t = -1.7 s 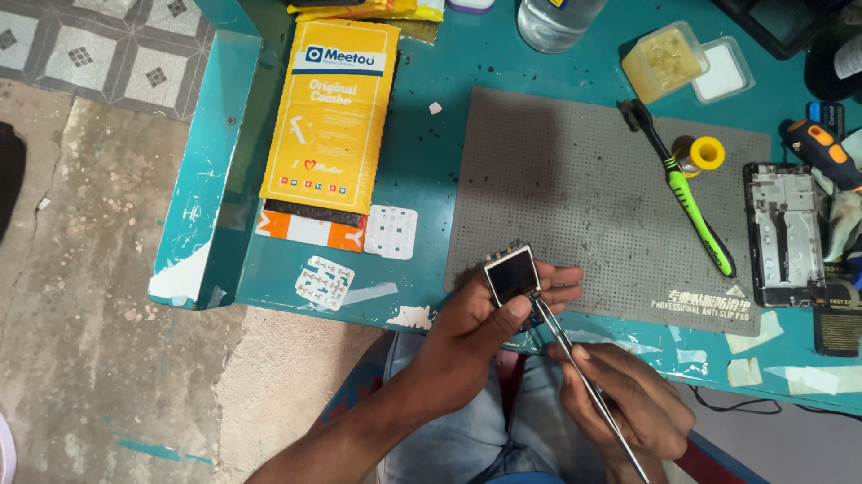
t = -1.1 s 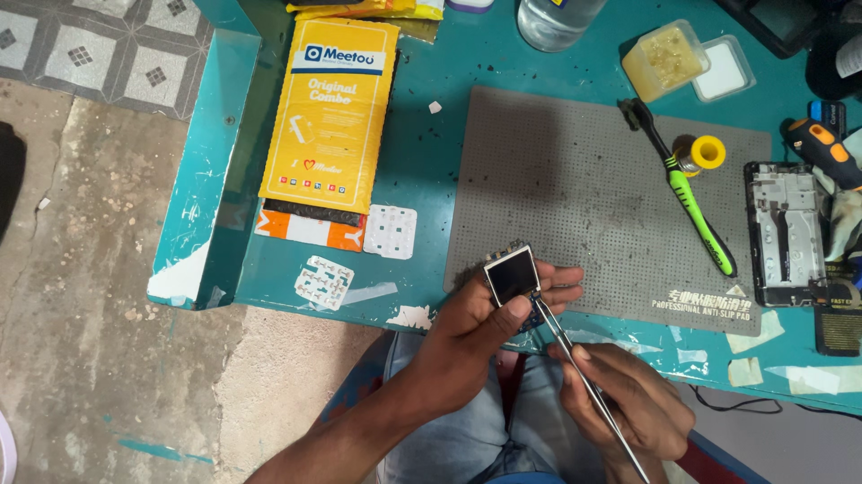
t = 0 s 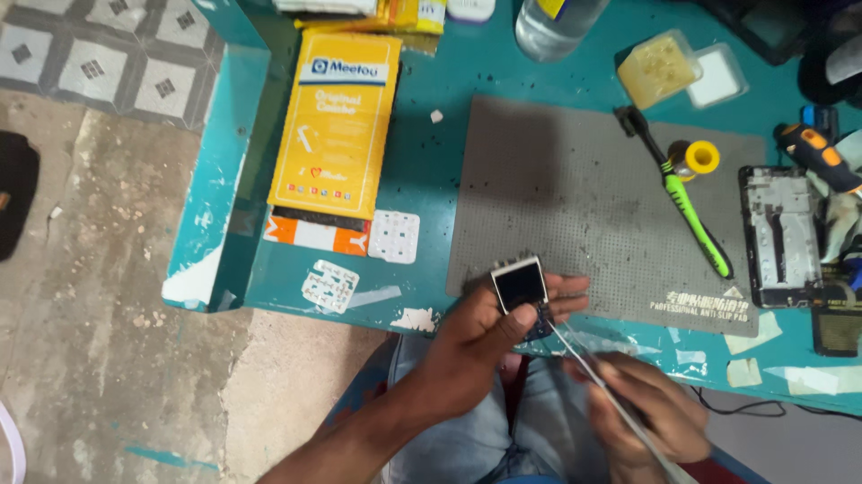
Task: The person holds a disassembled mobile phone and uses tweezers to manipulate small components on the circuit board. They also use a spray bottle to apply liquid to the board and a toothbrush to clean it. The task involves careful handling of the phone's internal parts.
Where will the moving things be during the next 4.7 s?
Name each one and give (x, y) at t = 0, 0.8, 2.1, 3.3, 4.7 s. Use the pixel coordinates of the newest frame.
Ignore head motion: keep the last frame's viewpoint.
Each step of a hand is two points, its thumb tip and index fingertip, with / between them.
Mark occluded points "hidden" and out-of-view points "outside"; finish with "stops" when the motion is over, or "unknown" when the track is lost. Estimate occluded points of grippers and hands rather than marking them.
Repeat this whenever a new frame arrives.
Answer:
phone circuit board with screen: (524, 297) (508, 291) (546, 248) (554, 249) (554, 251)
long metal tweezers: (613, 401) (655, 392) (706, 304) (714, 335) (683, 324)
left hand: (526, 307)/(552, 283) (523, 306)/(536, 263) (542, 264)/(564, 228) (549, 264)/(571, 230) (550, 269)/(575, 243)
right hand: (598, 378)/(611, 360) (621, 373)/(629, 346) (646, 306)/(683, 283) (617, 303)/(661, 296) (577, 293)/(627, 287)

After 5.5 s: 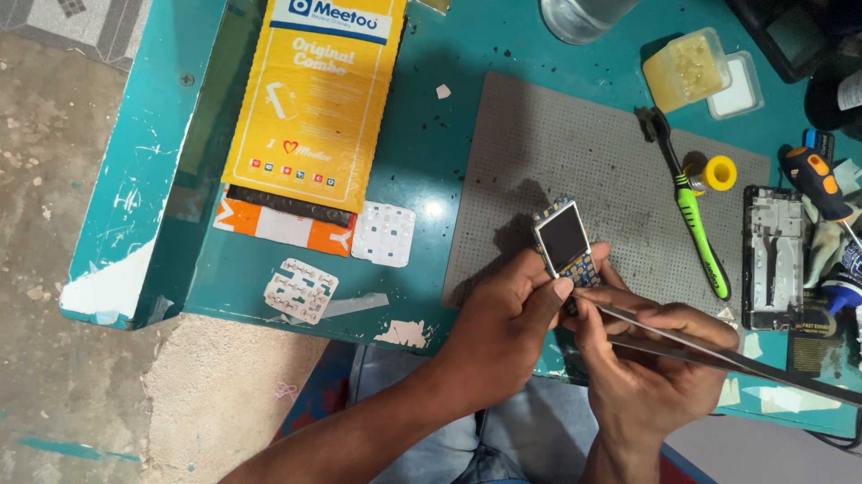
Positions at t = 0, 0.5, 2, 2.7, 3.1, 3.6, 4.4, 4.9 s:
long metal tweezers: (721, 359) (720, 360) (737, 367) (713, 350) (713, 365) (713, 376) stops
left hand: (567, 282)/(597, 248) (565, 281)/(594, 248) (564, 276)/(587, 247) (559, 275)/(581, 239) (566, 282)/(595, 254) (569, 284)/(597, 251) stops
right hand: (593, 306)/(654, 309) (588, 306)/(646, 309) (654, 329)/(692, 323) (632, 334)/(689, 332) (620, 320)/(710, 344) (615, 320)/(694, 350) (613, 318)/(687, 344) (609, 320)/(686, 344)

